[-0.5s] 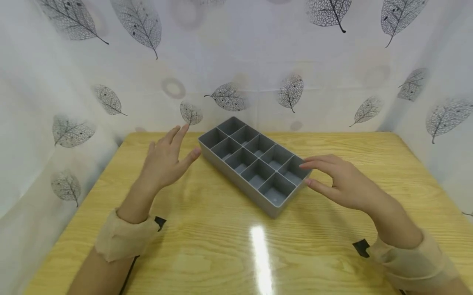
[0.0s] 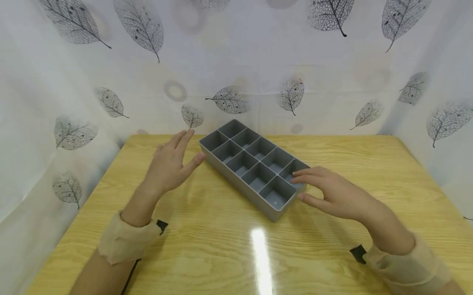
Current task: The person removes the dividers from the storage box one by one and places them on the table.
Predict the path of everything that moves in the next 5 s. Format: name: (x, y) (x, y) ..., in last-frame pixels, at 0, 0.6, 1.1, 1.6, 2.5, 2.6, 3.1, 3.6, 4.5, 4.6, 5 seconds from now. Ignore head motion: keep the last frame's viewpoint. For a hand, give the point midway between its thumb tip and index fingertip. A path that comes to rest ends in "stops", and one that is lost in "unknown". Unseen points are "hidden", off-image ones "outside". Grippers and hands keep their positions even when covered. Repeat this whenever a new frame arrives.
gray storage box: (256, 167) (256, 167) (256, 167) (256, 167) (256, 170) (256, 170) (255, 169) (255, 169) (261, 192) stops
left hand: (198, 143) (220, 171) (222, 174) (220, 173) (219, 174) (219, 174) (218, 173) (217, 174) (230, 215) (233, 218) (231, 208)
right hand: (295, 191) (287, 207) (287, 207) (287, 208) (288, 210) (287, 210) (287, 210) (286, 210) (315, 201) (316, 199) (316, 196)

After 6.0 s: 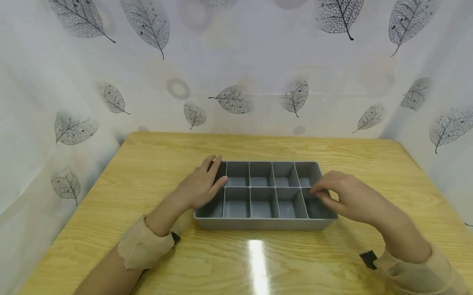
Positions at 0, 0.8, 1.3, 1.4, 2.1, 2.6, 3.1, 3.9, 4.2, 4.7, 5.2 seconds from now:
gray square divider: (304, 204) (304, 204) (304, 205) (304, 205) (304, 204) (304, 203) (303, 199) (308, 193) (309, 191) (308, 190) (335, 165)
right hand: (315, 196) (312, 200) (307, 205) (307, 205) (302, 210) (305, 214) (307, 207) (310, 199) (312, 197) (317, 195) (353, 162)

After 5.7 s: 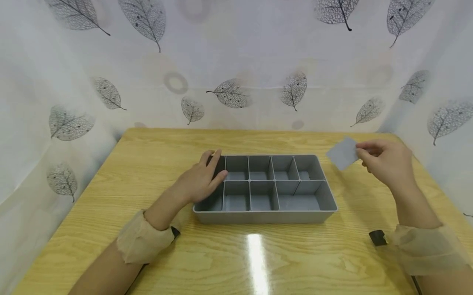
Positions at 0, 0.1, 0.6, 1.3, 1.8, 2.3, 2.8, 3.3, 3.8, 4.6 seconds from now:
gray square divider: (344, 154) (344, 157) (346, 164) (342, 165) stops
gray square divider: (296, 169) (296, 169) (296, 169) (296, 169) (296, 169) (295, 168) (296, 168) (296, 164) (299, 161) (306, 147)
right hand: (357, 150) (356, 153) (359, 167) (339, 152) (306, 168) (300, 177) (302, 175) (306, 169) (311, 163) (319, 149)

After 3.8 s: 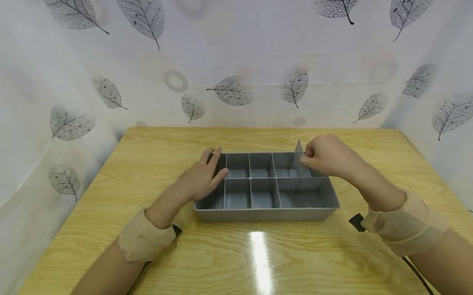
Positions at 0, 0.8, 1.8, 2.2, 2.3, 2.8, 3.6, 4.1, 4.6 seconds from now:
gray square divider: (300, 158) (307, 144) (356, 134) (369, 139) (369, 142) (373, 154) (370, 159) (370, 159) (366, 163)
right hand: (312, 161) (321, 147) (377, 143) (388, 146) (390, 150) (392, 160) (390, 161) (392, 160) (394, 158)

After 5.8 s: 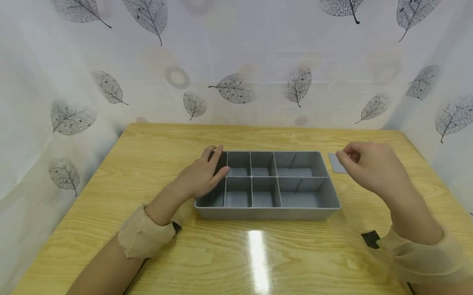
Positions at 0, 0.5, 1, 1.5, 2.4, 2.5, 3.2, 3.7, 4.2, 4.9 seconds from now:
gray square divider: (279, 193) (279, 193) (278, 192) (279, 190) (283, 184) (283, 184) (320, 153) (366, 150) (355, 176) (352, 185)
right hand: (341, 158) (285, 198) (283, 203) (285, 202) (291, 193) (291, 193) (343, 163) (388, 159) (369, 180) (370, 193)

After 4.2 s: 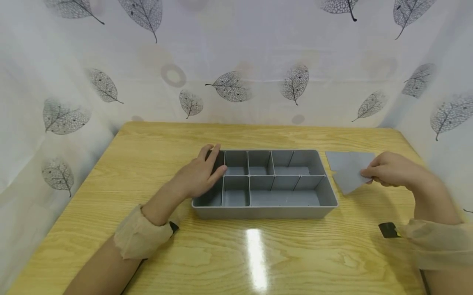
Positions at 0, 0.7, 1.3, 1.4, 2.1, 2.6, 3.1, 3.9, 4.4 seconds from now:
gray storage box: (264, 183) (264, 182) (264, 182) (264, 182) (264, 183) (267, 193) (267, 198) stops
gray square divider: (353, 175) (349, 183) (348, 182) (347, 183) (346, 186) stops
gray square divider: (273, 163) (273, 163) (273, 163) (273, 163) (273, 163) (273, 163) (277, 177) (277, 173) (277, 171)
left hand: (222, 155) (222, 155) (222, 155) (222, 155) (222, 156) (228, 163) stops
right hand: (366, 178) (367, 191) (366, 192) (366, 192) (349, 161) (329, 173) (286, 177) (277, 186) unknown

